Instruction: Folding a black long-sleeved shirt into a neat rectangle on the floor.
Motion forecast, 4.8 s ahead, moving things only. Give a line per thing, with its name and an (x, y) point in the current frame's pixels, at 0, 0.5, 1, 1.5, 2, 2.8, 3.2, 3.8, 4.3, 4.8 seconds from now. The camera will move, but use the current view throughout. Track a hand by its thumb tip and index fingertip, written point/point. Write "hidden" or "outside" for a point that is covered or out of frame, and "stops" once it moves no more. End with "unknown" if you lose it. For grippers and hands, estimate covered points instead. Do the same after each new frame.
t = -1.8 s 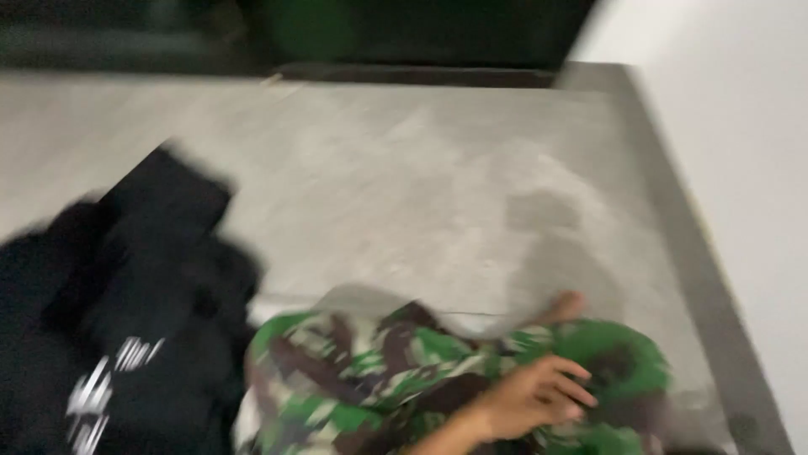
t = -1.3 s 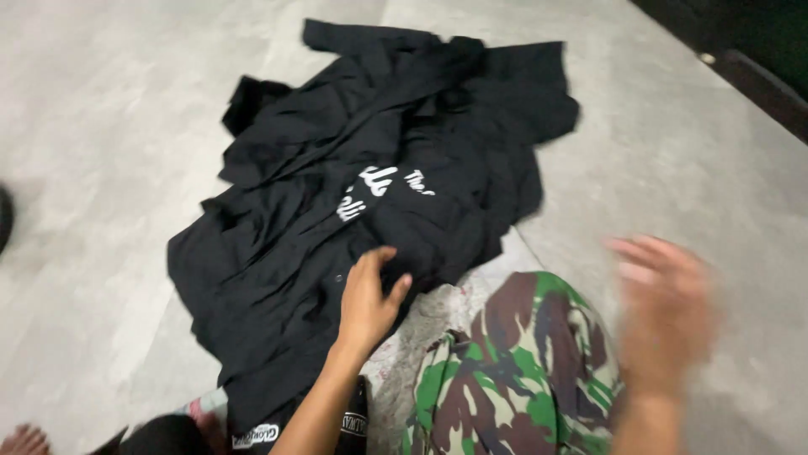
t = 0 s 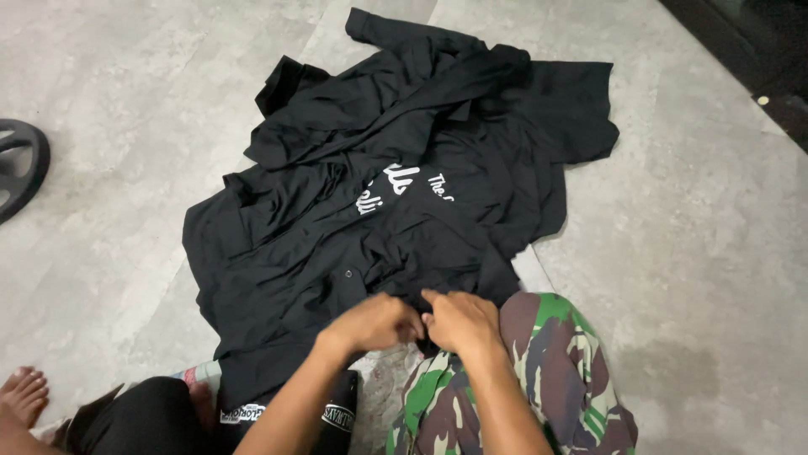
black long-sleeved shirt with white lettering: (398, 243) (398, 239) (395, 246) (395, 244) (393, 245) (395, 245) (391, 251) (379, 259) (381, 266) (381, 275)
left hand: (412, 329)/(412, 334) (401, 228)/(381, 215) (457, 334)/(452, 320) (391, 305)/(376, 276) (327, 304)/(306, 289) (389, 240)/(370, 223) (436, 306)/(437, 281) (424, 293)/(417, 288) (411, 334)/(398, 339) (351, 325)/(346, 320)
right hand: (423, 316)/(422, 298) (413, 308)/(419, 297) (459, 278)/(450, 238) (464, 283)/(455, 281) (449, 289)/(443, 290) (440, 278)/(448, 286) (453, 291)/(459, 237) (441, 269)/(462, 245) (466, 266)/(481, 246) (435, 297)/(475, 240)

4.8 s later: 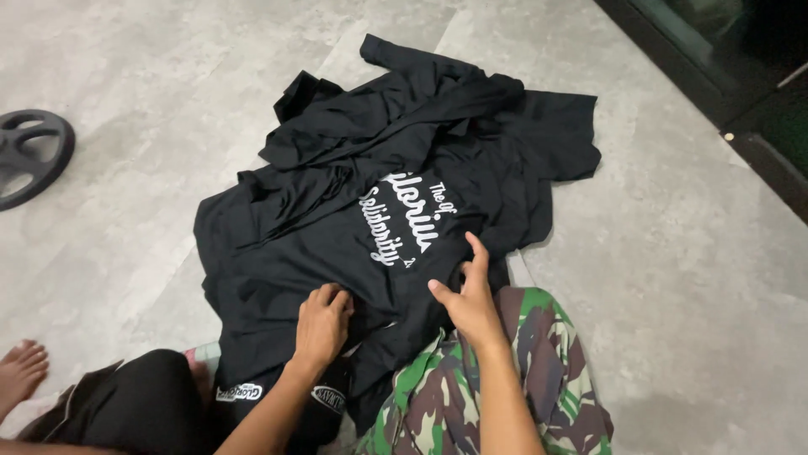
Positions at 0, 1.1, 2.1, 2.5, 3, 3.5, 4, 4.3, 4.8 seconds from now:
black long-sleeved shirt with white lettering: (381, 272) (394, 260) (708, 339) outside (729, 380) (755, 391) (762, 408) (771, 404) (798, 392)
left hand: (351, 314)/(347, 308) (317, 339)/(306, 339) (628, 285)/(638, 292) (689, 379)/(734, 406) (594, 355)/(611, 328) (610, 364)/(671, 346) (585, 368)/(643, 347) (589, 363)/(639, 351) (618, 376)/(669, 360)
right hand: (433, 282)/(471, 233) (532, 257)/(516, 229) outside outside outside outside outside outside outside

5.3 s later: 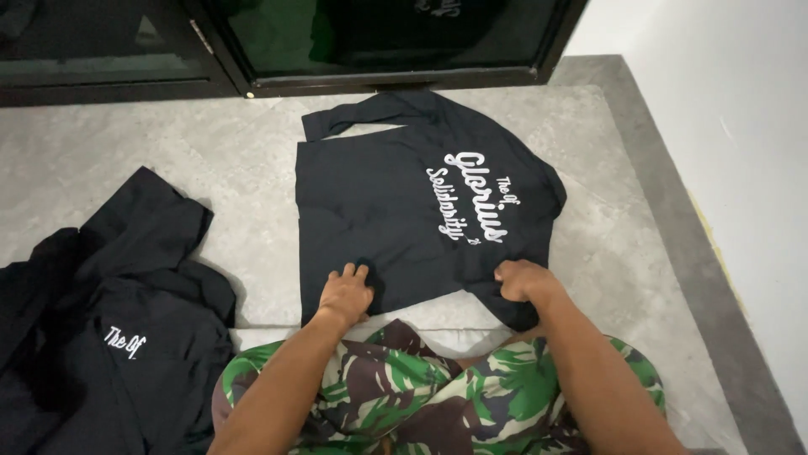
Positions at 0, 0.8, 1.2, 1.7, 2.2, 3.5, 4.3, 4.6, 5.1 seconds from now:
black long-sleeved shirt with white lettering: (419, 209) (416, 210) (421, 204) (418, 203) (417, 198) (412, 208) (414, 226) stops
left hand: (364, 316)/(365, 294) (349, 286)/(348, 279) (305, 273)/(307, 265) (289, 268)/(290, 269) (281, 254)/(286, 265) (284, 281)/(287, 274) (289, 303)/(275, 284) (288, 289)/(280, 285) (282, 277)/(282, 275)
right hand: (508, 285)/(501, 279) (508, 276)/(513, 254) (562, 247)/(590, 220) (588, 235)/(596, 217) (580, 234)/(619, 190) (543, 198)/(585, 171) (518, 269)/(529, 246) (507, 248)/(523, 229) (500, 231)/(506, 223)

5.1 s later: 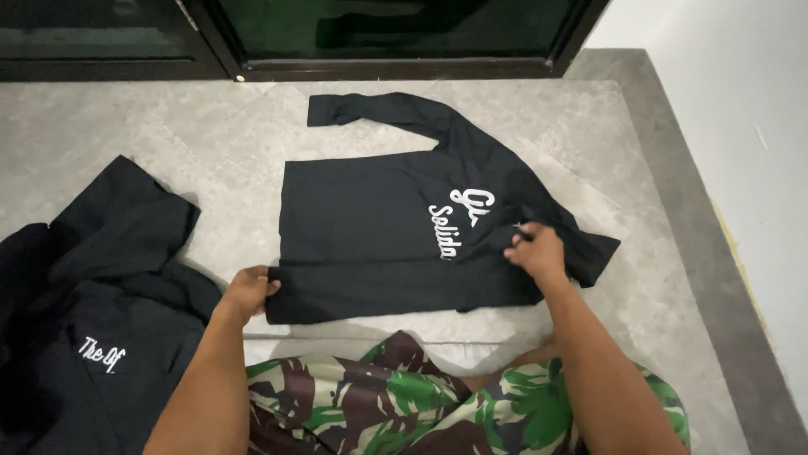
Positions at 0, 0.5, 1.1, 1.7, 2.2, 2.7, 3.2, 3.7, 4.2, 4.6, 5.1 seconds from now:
left hand: (276, 280)/(276, 276) (280, 277)/(272, 265) (283, 318)/(274, 309) (277, 308)/(261, 308) (275, 312)/(263, 307) (304, 278)/(292, 284) (420, 317)/(428, 287) (410, 335)/(426, 294) (372, 307)/(346, 272) (373, 304)/(343, 272) (378, 305)/(346, 266)
right hand: (512, 239)/(518, 230) (503, 234)/(515, 207) (553, 255)/(552, 248) (566, 273)/(557, 260) (567, 268)/(572, 278) (567, 261)/(571, 263) (459, 297)/(453, 272) (467, 293)/(465, 261) (506, 275)/(516, 244) (559, 260)/(588, 226) (553, 236)/(567, 220)

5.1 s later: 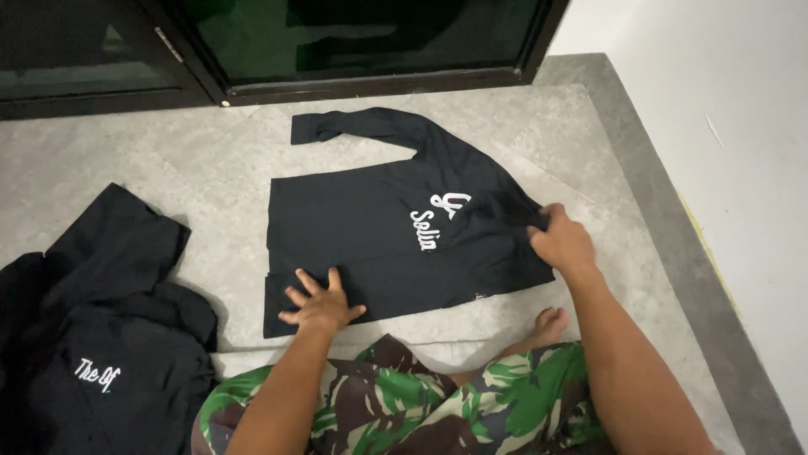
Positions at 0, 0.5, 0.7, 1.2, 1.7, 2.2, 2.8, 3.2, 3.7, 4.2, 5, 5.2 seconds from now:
left hand: (364, 310)/(332, 275) (403, 302)/(393, 285) (382, 298)/(373, 283) (331, 302)/(327, 272) (290, 272)/(297, 270) (335, 311)/(313, 280) (324, 321)/(285, 282) (292, 301)/(278, 291) (269, 299)/(262, 295) (270, 301)/(255, 289) (411, 266)/(408, 247) (436, 268)/(430, 248)
right hand: (525, 233)/(539, 217) (429, 313)/(407, 287) (487, 270)/(489, 253) (496, 257)/(497, 240) (511, 242)/(508, 244) (495, 267)/(498, 258) (496, 282)/(497, 276) (497, 285)/(498, 283) (506, 267)/(512, 253) (515, 265)/(515, 260) (457, 256)/(455, 243) (456, 260)/(453, 247)

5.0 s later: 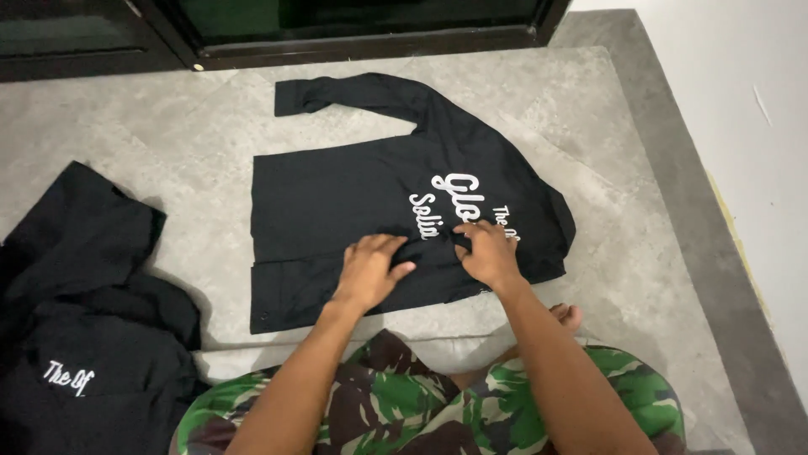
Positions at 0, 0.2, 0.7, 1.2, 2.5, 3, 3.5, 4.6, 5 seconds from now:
black long-sleeved shirt with white lettering: (404, 217) (404, 219) (400, 219) (400, 221) (400, 222) (404, 220) (410, 222) (417, 247) (405, 229)
left hand: (407, 263)/(404, 241) (435, 266)/(428, 241) (422, 235)/(424, 233) (402, 247)/(391, 236) (252, 302)/(229, 286) (255, 309)/(242, 297) (279, 331)/(235, 305) (301, 266)/(267, 242) (278, 211)/(256, 196)
right hand: (459, 248)/(456, 233) (458, 253)/(454, 237) (468, 247)/(465, 239) (484, 248)/(482, 243) (517, 276)/(520, 256) (542, 268)/(544, 258) (544, 261)/(567, 252) (551, 238)/(567, 212) (513, 166)/(515, 149)

